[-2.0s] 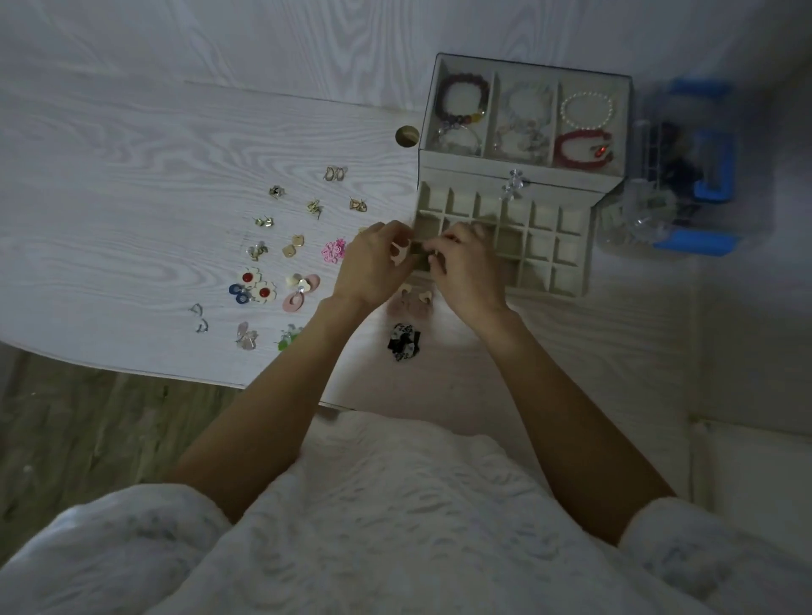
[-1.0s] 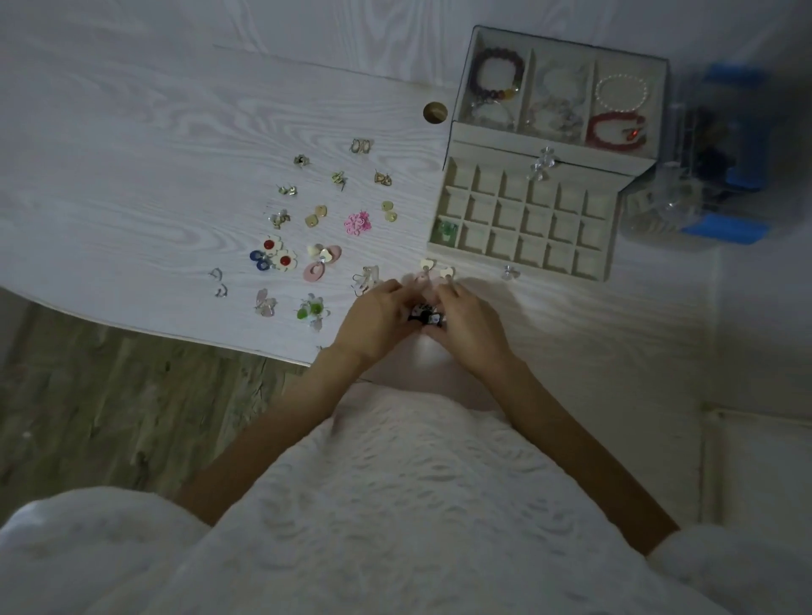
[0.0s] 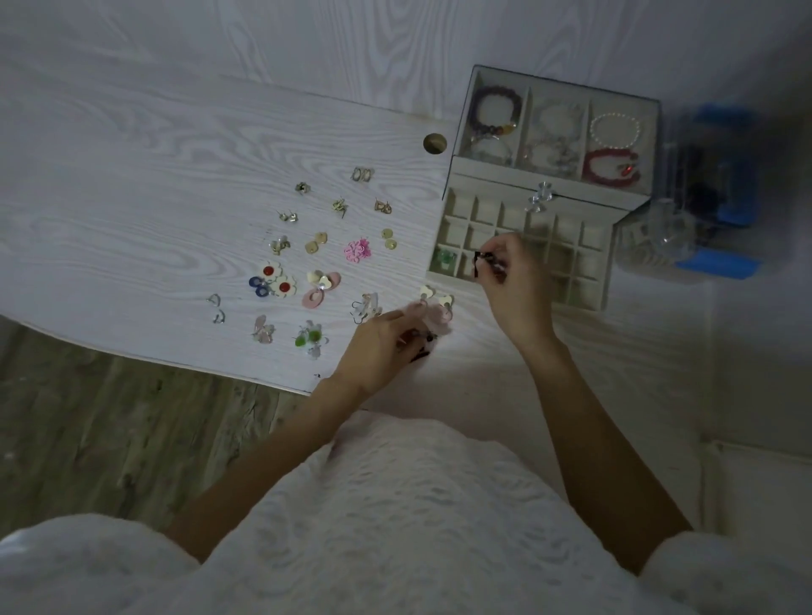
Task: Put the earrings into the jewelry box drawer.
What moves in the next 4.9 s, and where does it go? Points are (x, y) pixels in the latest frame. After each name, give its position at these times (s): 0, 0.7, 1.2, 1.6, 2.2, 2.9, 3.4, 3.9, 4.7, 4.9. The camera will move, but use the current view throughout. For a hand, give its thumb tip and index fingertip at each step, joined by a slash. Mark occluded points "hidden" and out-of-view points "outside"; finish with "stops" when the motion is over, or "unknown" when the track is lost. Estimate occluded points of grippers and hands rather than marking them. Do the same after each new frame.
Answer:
black and white earring: (487, 261) (478, 267) (471, 271) (473, 273) (467, 269) stops
black and white earring: (422, 346) (473, 254) (467, 269) stops
pink hoop earring with cream bow: (444, 308) hidden hidden hidden (444, 310) (468, 248) (453, 238) stops
pink hoop earring with cream bow: (426, 299) (426, 299) (426, 299) (426, 299) (426, 299) (419, 303) (431, 260) (450, 239) (451, 232) (451, 232)
pink oval earring with cream top: (313, 294) (313, 294) (313, 294) (313, 294) (313, 294) (313, 294) (313, 294) (313, 294) (362, 262) (375, 253)
left hand: (420, 338)/(427, 328) (468, 253)/(468, 254) (453, 279)/(461, 273) (454, 282)/(459, 275) (407, 317)/(405, 290) (421, 305)/(415, 296) (431, 265)/(432, 254) (442, 242)/(448, 233) (313, 291)/(303, 289) (314, 291)/(313, 285)
right hand: (480, 258)/(482, 252) (496, 275)/(490, 258) (485, 272)/(482, 266) (483, 275)/(478, 265) (440, 321)/(441, 298) (469, 251)/(462, 239) (471, 259)/(465, 232) (463, 256)/(461, 230) (328, 279)/(312, 269) (337, 285)/(328, 273)

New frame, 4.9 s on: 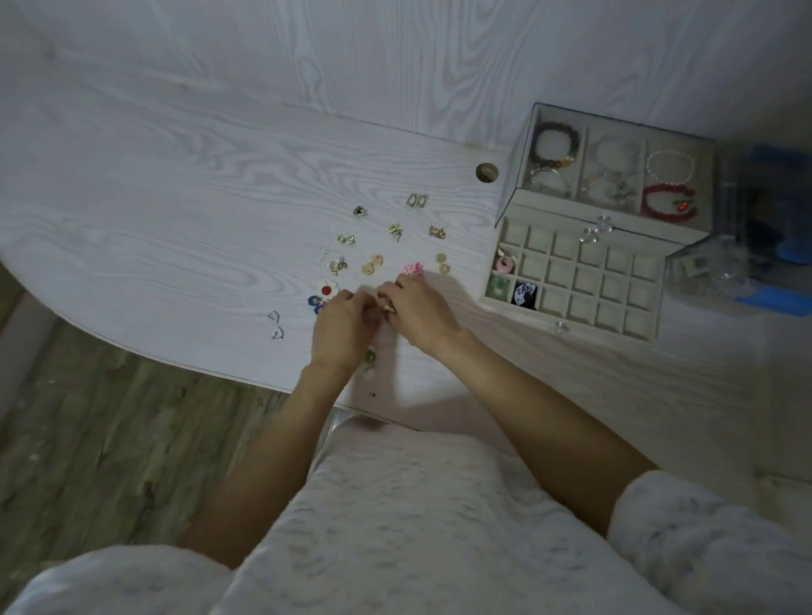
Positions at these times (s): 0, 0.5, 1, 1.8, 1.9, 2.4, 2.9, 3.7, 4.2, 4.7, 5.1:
pink oval earring with cream top: (386, 306) (494, 257) (520, 229) (518, 230) (517, 230) stops
pink oval earring with cream top: (437, 277) (474, 256) (514, 225) hidden hidden hidden (508, 233) stops
clear crystal earring: (430, 328) (430, 328) (430, 328) (430, 328) (430, 328) (430, 328) (430, 328) (447, 328) (515, 297) (535, 264) (532, 266)
clear crystal earring: (415, 331) (415, 331) (415, 331) (415, 331) (415, 331) (415, 331) (415, 331) (421, 324) (428, 309) (503, 264) (531, 266)
left hand: (370, 312)/(368, 305) (479, 255)/(476, 253) (501, 238)/(514, 217) (504, 258)/(499, 242) (504, 256)/(500, 242) (506, 260)/(499, 247) (413, 279)/(420, 271) (418, 329)/(422, 319) (425, 310)/(428, 308) (491, 271)/(499, 261) (528, 271)/(539, 256)
right hand: (393, 307)/(384, 294) (487, 263)/(492, 251) (524, 238)/(518, 221) (518, 257)/(510, 227) (513, 252)/(510, 223) (521, 266)/(514, 236) (497, 305)/(483, 289) (451, 328)/(446, 321) (515, 297)/(510, 287) (540, 269)/(538, 251) (551, 279)/(548, 257)

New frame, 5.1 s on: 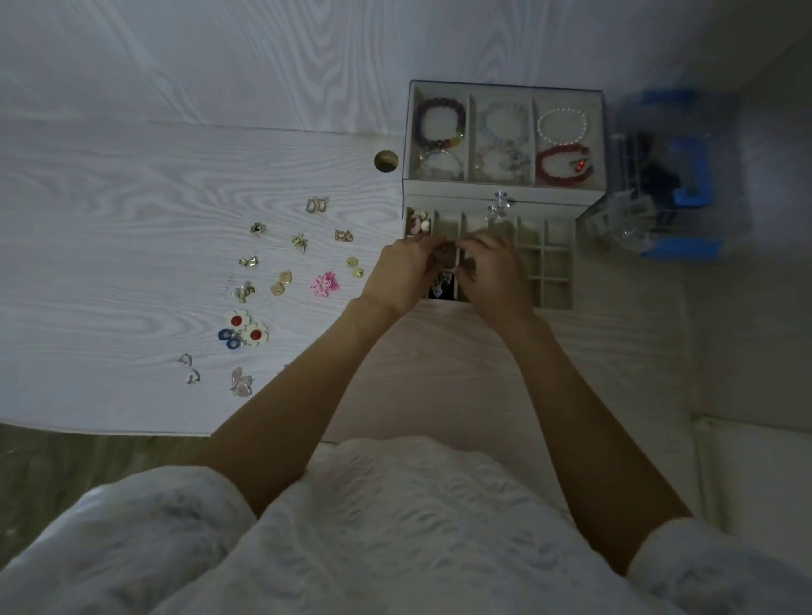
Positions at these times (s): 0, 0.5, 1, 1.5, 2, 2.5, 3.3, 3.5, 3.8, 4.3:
bright pink flower earring: (330, 281) (330, 281) (330, 281) (331, 284) (389, 255) (451, 225) stops
bright pink flower earring: (320, 287) (320, 287) (320, 287) (321, 286) (322, 286) (415, 231) (445, 223) stops
left hand: (438, 262)/(447, 243) (440, 270)/(445, 267) (312, 295)/(301, 266) (325, 287)/(325, 281) (319, 286)/(321, 282) (408, 232)/(408, 230) (422, 243)/(436, 229) (418, 247)/(434, 230) (422, 247)/(431, 231) (421, 266)/(435, 236)
right hand: (464, 265)/(458, 242) (458, 266)/(455, 248) (356, 292)/(350, 268) (339, 291)/(326, 267) (370, 293)/(373, 294) (448, 230)/(450, 221) (461, 244)/(461, 222) (464, 236)/(463, 230) (459, 238)/(456, 231) (454, 248)/(448, 230)

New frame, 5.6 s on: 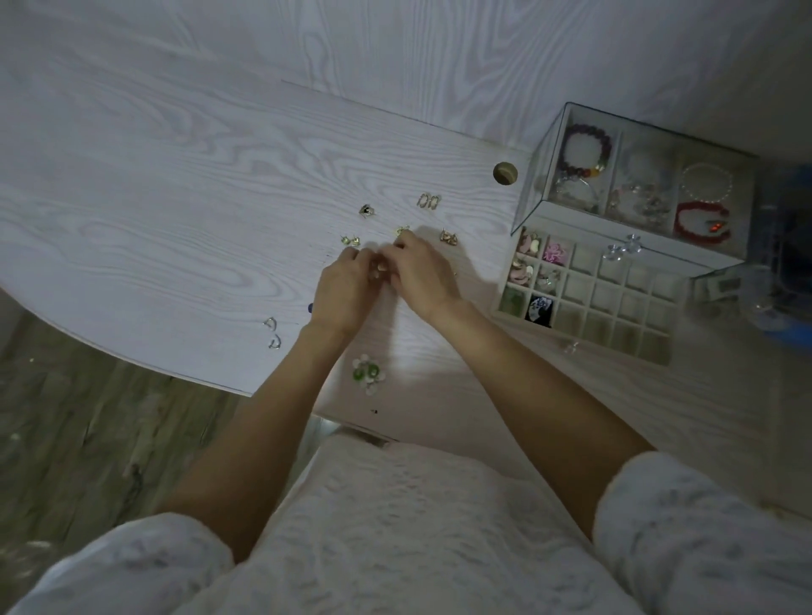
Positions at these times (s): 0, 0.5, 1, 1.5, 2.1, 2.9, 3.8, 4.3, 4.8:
gold square earring: (386, 266) (452, 328) (579, 315) (565, 316) stops
gold square earring: (377, 270) (419, 307) (569, 315) (560, 320) stops
yellow round earrings: (452, 268) (452, 268) (452, 268) (452, 268) (448, 284) (443, 306) (439, 312) (576, 281) (575, 288)
gold and crystal cluster earrings: (340, 269) (340, 269) (340, 269) (340, 269) (340, 269) (343, 269) (385, 293) (458, 309) (576, 267)
left hand: (375, 269)/(371, 262) (417, 308)/(418, 309) (572, 326)/(568, 320) (545, 323)/(548, 314) (338, 317)/(330, 286) (348, 272)/(349, 266) (382, 296)/(388, 290) (454, 310)/(460, 303) (574, 268)/(584, 263)
right hand: (393, 267)/(386, 259) (458, 331)/(454, 330) (580, 321)/(581, 315) (589, 332)/(581, 317) (460, 276)/(444, 265) (448, 308)/(438, 305) (448, 315)/(438, 310) (579, 288)/(576, 276) (608, 307)/(617, 278)

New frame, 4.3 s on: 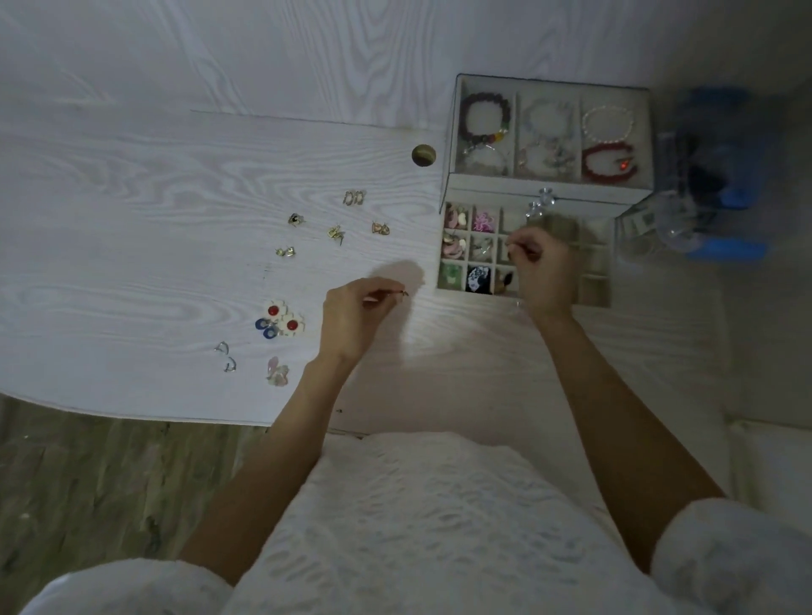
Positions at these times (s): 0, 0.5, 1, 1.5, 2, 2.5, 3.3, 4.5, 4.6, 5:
gold and crystal cluster earrings: (402, 294) (503, 230) (509, 229) stops
rose gold earrings: (381, 228) (381, 228) (381, 228) (381, 228) (382, 236) (384, 244) (534, 279) hidden hidden hidden
yellow-gold stud earrings: (336, 235) (336, 235) (336, 235) (336, 235) (336, 235) (343, 238) (390, 263) (536, 254) stops
left hand: (396, 296)/(401, 288) (500, 232)/(508, 224) (515, 229)/(523, 225) (407, 260)/(411, 255) (340, 242)/(323, 210) (342, 239)/(343, 237) (389, 266)/(393, 260) (461, 263)/(462, 262) (399, 259)/(403, 254) (295, 224)/(271, 199)
right hand: (513, 250)/(507, 239) (544, 262)/(547, 233) (531, 274)/(538, 242) (514, 270)/(510, 251) (388, 234)/(369, 214) (388, 242)/(387, 239) (532, 282)/(531, 276) (519, 286)/(505, 274) (476, 273)/(459, 263) (360, 204)/(346, 175)

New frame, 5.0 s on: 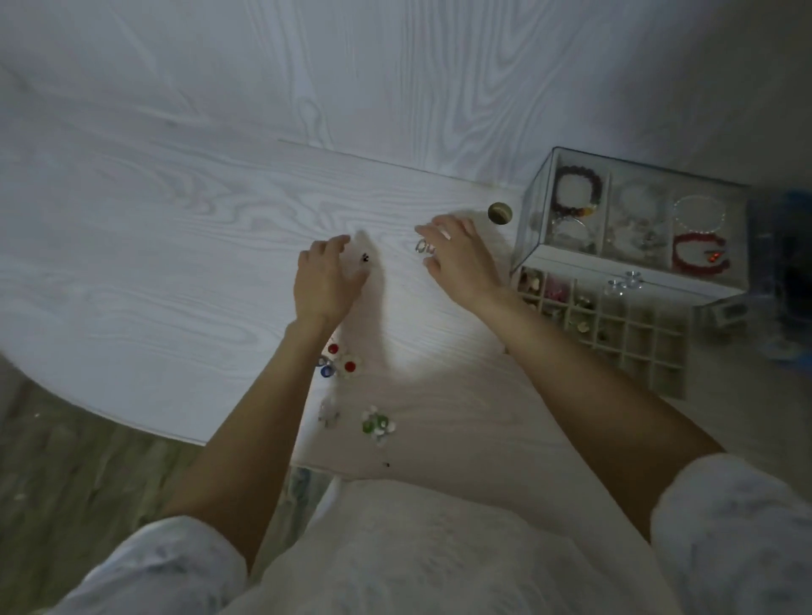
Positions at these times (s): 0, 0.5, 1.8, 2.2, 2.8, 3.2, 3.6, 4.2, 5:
gold rectangular earrings: (425, 247) (419, 275) (638, 377) stops
dark round stud earrings: (364, 257) (374, 259) (644, 335) (632, 336) stops
small pale gold earrings: (351, 289) (351, 289) (351, 289) (351, 289) (351, 289) (347, 290) (381, 332) (390, 354) (503, 395)
silver curved earrings: (275, 385) (275, 385) (275, 385) (275, 385) (275, 385) (275, 385) (275, 385) (286, 380) (429, 384)
left hand: (364, 267)/(344, 239) (372, 260)/(376, 259) (647, 335)/(650, 332) (643, 348)/(644, 340) (337, 365)/(326, 338) (335, 384)/(317, 346) (274, 393)/(257, 371) (286, 385)/(287, 377) (432, 391)/(425, 392)
right hand: (431, 255)/(421, 226) (427, 279)/(418, 278) (640, 384)/(646, 377) (642, 388)/(647, 375) (428, 346)/(412, 327) (369, 291)/(347, 285) (386, 331)/(383, 331) (393, 356)/(390, 356) (511, 398)/(505, 393)

